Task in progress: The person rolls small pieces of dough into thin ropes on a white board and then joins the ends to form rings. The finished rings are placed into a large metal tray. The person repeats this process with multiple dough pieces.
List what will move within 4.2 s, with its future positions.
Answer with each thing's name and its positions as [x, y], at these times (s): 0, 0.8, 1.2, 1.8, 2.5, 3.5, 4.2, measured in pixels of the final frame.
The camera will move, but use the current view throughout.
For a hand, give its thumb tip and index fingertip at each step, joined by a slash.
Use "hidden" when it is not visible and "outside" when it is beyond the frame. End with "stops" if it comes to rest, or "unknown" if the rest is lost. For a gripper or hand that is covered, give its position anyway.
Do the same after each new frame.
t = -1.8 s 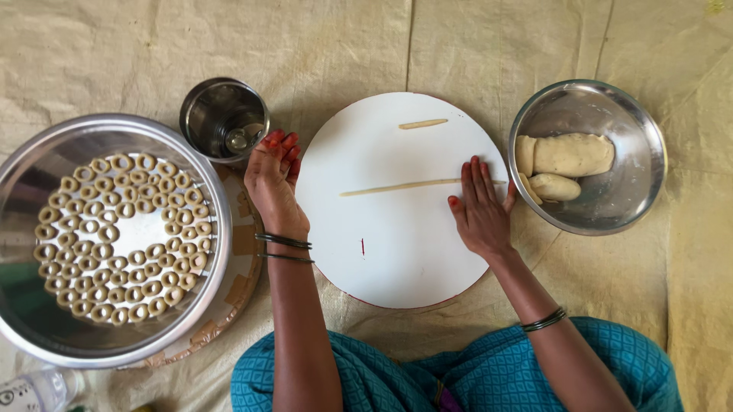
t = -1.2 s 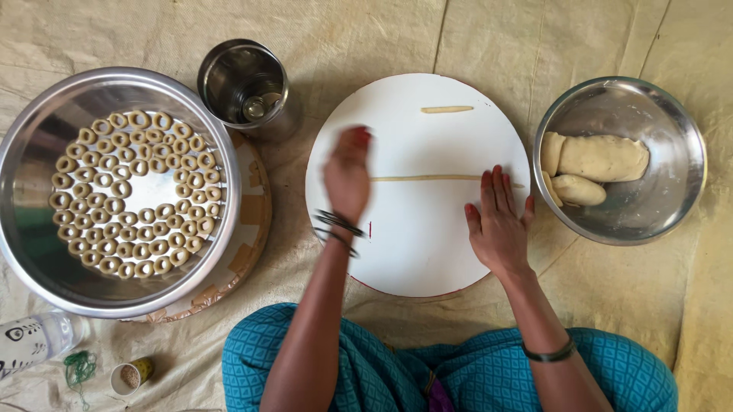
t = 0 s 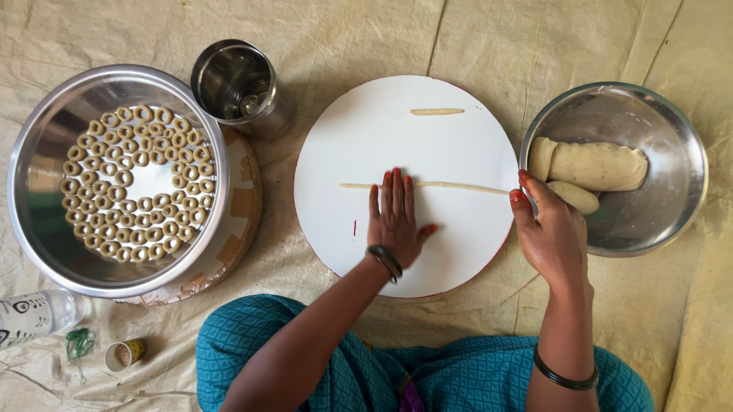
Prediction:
long dough rope: [431, 184] [426, 189] [423, 188] [406, 186] [466, 192] [483, 194] [489, 194]
left hand: [434, 222]/[406, 176] [346, 186]/[352, 181] [336, 175]/[341, 166] [347, 177]/[348, 175] [408, 190]/[404, 181] [414, 183]/[418, 178] [418, 185]/[420, 181]
right hand: [515, 192]/[524, 174] [507, 196]/[506, 180] [502, 194]/[498, 179] [444, 194]/[441, 185] [404, 195]/[406, 184] [419, 189]/[417, 174] [422, 193]/[419, 181]

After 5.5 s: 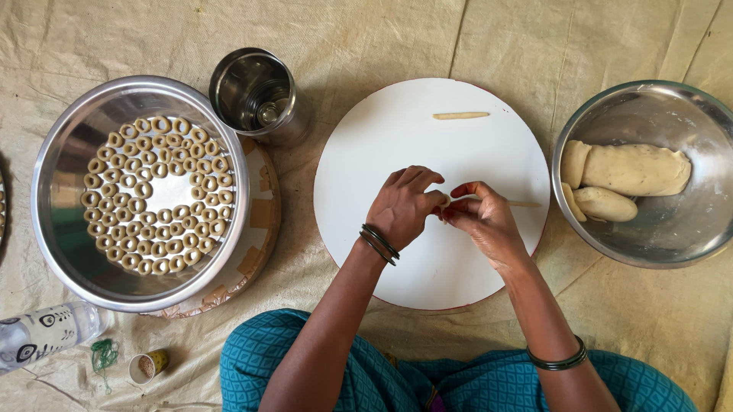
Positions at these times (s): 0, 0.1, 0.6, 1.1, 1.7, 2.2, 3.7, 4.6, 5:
long dough rope: [513, 204] [513, 204] [442, 212] stops
small dough ring: hidden hidden [436, 180] [445, 182] [449, 186] stops
left hand: [430, 204]/[442, 206] [427, 204]/[440, 203] [432, 188]/[436, 183] [438, 190]/[444, 188] [444, 192]/[439, 185] [440, 186]/[445, 183] [443, 198]/[446, 192] [441, 198]/[443, 197] [440, 189]/[443, 187]
right hand: [447, 213]/[450, 196] [446, 213]/[450, 198] [451, 200]/[445, 190] [456, 192]/[448, 178] [452, 197]/[450, 188] [458, 194]/[455, 185] stops

